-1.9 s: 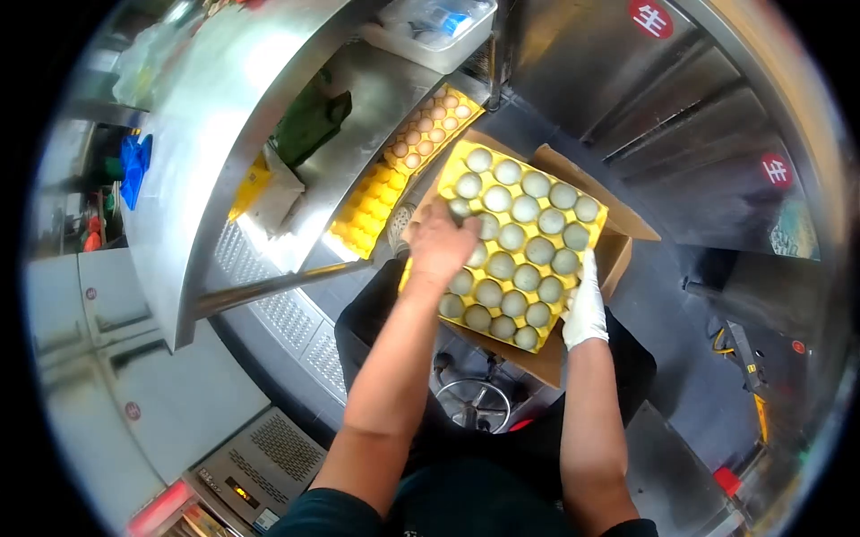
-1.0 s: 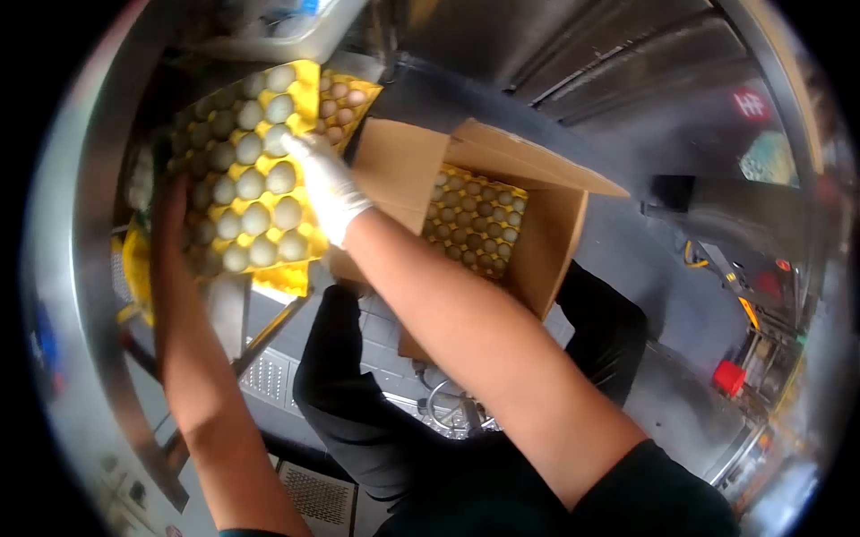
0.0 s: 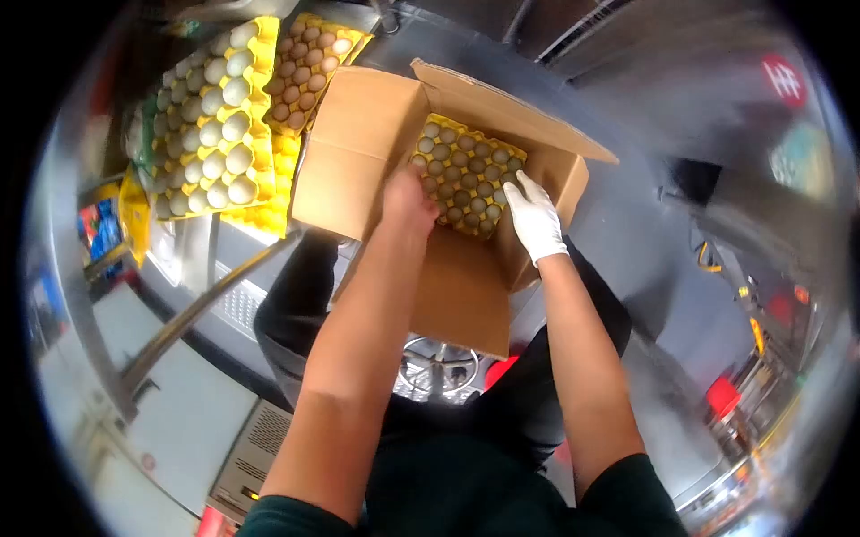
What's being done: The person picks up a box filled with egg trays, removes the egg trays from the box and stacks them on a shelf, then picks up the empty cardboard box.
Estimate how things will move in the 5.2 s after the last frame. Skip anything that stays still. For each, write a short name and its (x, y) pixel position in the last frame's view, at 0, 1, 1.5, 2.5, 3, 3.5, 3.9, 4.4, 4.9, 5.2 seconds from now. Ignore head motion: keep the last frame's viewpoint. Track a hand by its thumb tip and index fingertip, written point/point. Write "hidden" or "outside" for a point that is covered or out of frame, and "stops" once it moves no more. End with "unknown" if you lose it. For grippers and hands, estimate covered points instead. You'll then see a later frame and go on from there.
yellow tray of pale green eggs: (465, 175) (455, 184) (463, 188) (459, 232) (437, 271) (421, 305) (394, 326) (354, 366) (467, 505) (738, 498)
left hand: (419, 164)/(419, 174) (427, 199)/(434, 201) (433, 194)/(433, 197) (419, 228)/(402, 241) (411, 294)/(395, 308) (393, 342)/(373, 336) (361, 374)/(337, 358) (311, 424)/(276, 379) (275, 497)/(206, 405) outside
right hand: (508, 185)/(523, 172) (459, 141)/(477, 131) (459, 134)/(477, 130) (518, 201)/(523, 202) (463, 192)/(474, 184) (466, 239)/(479, 212) (448, 271)/(468, 236) (412, 341)/(441, 301) (614, 482)/(604, 376) (772, 479)/(778, 425)

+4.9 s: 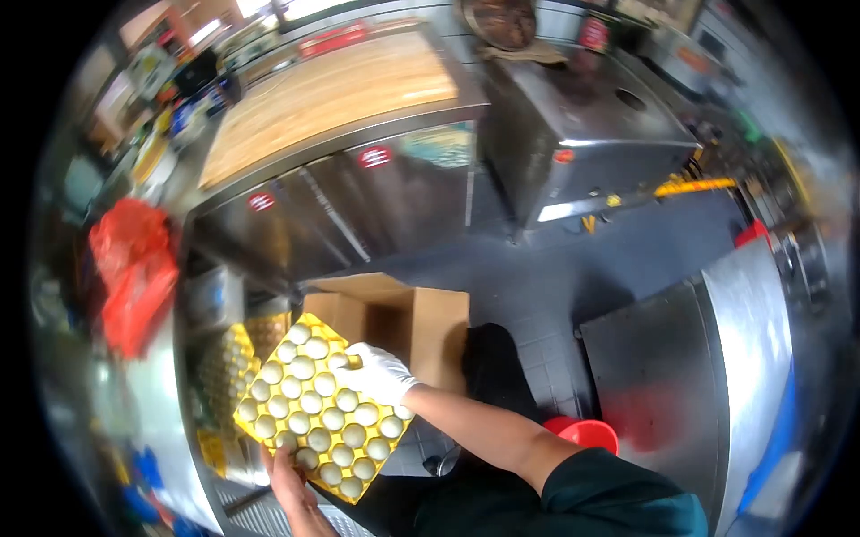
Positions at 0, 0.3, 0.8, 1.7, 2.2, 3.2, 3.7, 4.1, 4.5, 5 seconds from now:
yellow tray of pale green eggs: (324, 405) (406, 335) (681, 305) (747, 343) (751, 346) (753, 354) stops
open cardboard box: (392, 329) (392, 329) (392, 329) (392, 329) (368, 364) (353, 376) (169, 405) (131, 426) (120, 425) (127, 432)
left hand: (286, 446)/(268, 436) (349, 373)/(317, 354) (744, 333)/(721, 289) (749, 421)/(738, 375) (436, 400)/(405, 381) (398, 460)/(391, 458) outside unknown
right hand: (338, 369)/(350, 359) (474, 301)/(481, 286) (789, 320)/(774, 319) (729, 441)/(760, 410) (735, 454)/(770, 433) (625, 467)/(646, 438) (576, 470)/(584, 446) (557, 478)/(554, 457) (558, 492)/(557, 470) (509, 498)/(499, 475)

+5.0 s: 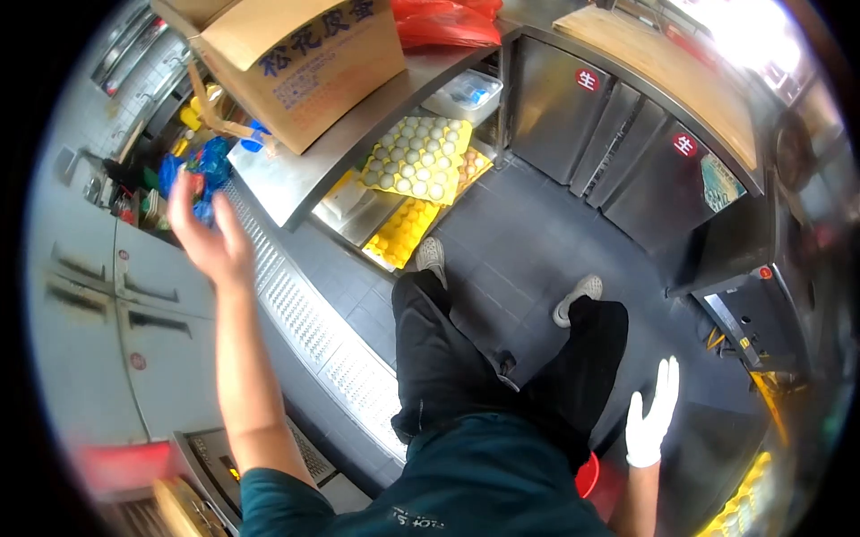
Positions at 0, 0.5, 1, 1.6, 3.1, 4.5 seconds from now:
yellow tray of pale green eggs: (417, 158) (417, 158) (429, 146) (463, 136) (523, 195) (523, 195)
stacked yellow trays of brown eggs: (470, 166) (470, 166) (470, 166) hidden (449, 166) (460, 171)
left hand: (224, 192)/(192, 176) (403, 151)/(389, 153) (396, 118)/(392, 131) (426, 107)/(416, 121) (419, 157)/(411, 159) (446, 156)/(447, 162)
right hand: (642, 393)/(666, 363) (552, 188)/(556, 181) (478, 130)/(466, 136) (509, 132)/(496, 140) (500, 158)/(504, 174) (515, 140)/(504, 145)

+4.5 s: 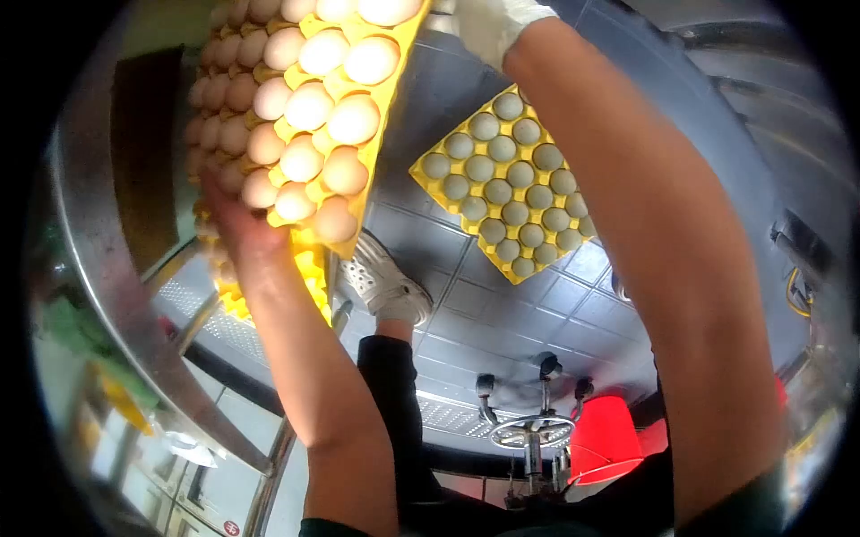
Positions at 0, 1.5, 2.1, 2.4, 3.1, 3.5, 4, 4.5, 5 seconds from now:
stacked yellow trays of brown eggs: (296, 114) (554, 200) (544, 203) (538, 192) (531, 214) (454, 185) (298, 115) (283, 122) (244, 121)
left hand: (207, 166)/(236, 143) (464, 252)/(464, 240) (468, 270)/(467, 251) (429, 261)/(444, 239) (440, 257)/(465, 231) (337, 281)/(350, 243) (197, 192)/(217, 170) (180, 199)/(197, 173) (203, 207)/(196, 205)
right hand: outside (640, 172)/(642, 151) (627, 161)/(632, 161) (634, 146)/(628, 125) (621, 151)/(592, 156) (601, 61)/(543, 70) outside outside/(363, 25) outside/(376, 38)

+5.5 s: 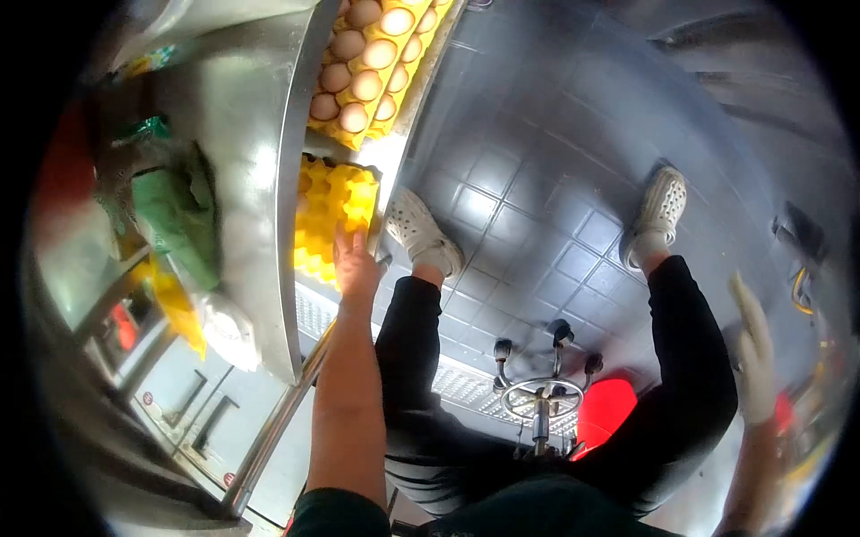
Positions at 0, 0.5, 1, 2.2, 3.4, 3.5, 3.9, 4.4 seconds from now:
nearly empty yellow egg tray: (329, 215) (326, 233) (324, 191) (302, 199) (370, 206) stops
wheeled stool with brown seat: (542, 399) (542, 399) (542, 399) (542, 399) (542, 399) (542, 399) (527, 416) (509, 435)
left hand: (364, 249)/(359, 224) (331, 197)/(318, 195) (352, 240)/(311, 237) (359, 212)/(337, 229) (532, 479)/(523, 461) (502, 519)/(488, 512) outside (428, 515)/(403, 514)
right hand: (735, 333)/(736, 283) (722, 407)/(738, 369) (725, 398)/(736, 361) (731, 394)/(743, 357) (712, 431)/(726, 406) (695, 448)/(712, 423) (603, 500)/(627, 490) (488, 492)/(502, 478)

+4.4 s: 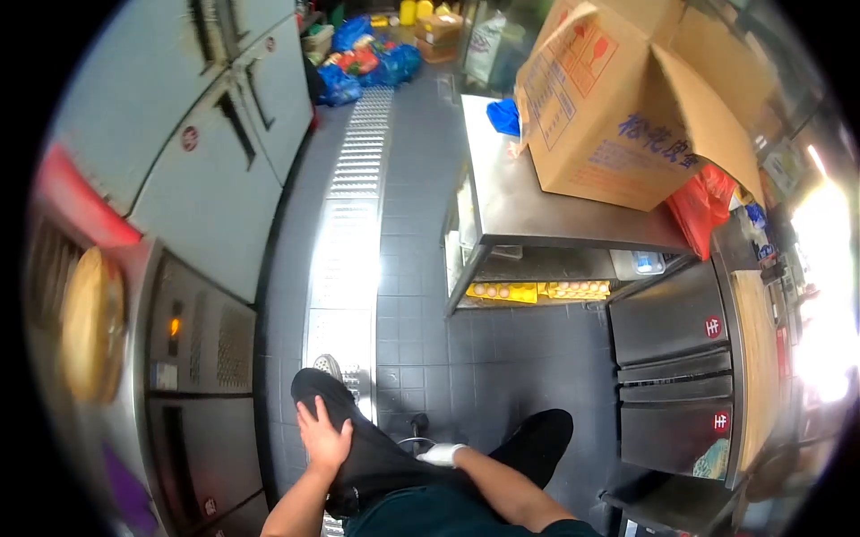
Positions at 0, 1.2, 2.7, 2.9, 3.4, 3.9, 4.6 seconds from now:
open cardboard box: (625, 114) (625, 114) (672, 85) (704, 123) (738, 81) (352, 7) (328, 20)
wheeled stool with brown seat: (419, 448) (540, 305) (540, 305) (540, 305) (540, 305) (540, 305) hidden
left hand: (348, 425)/(316, 396) (316, 407)/(291, 387) (251, 259)/(247, 260) (248, 266)/(246, 266) (264, 149)/(265, 161) outside (253, 6)/(245, 9)
right hand: (416, 459)/(423, 463) (409, 291)/(418, 298) unknown

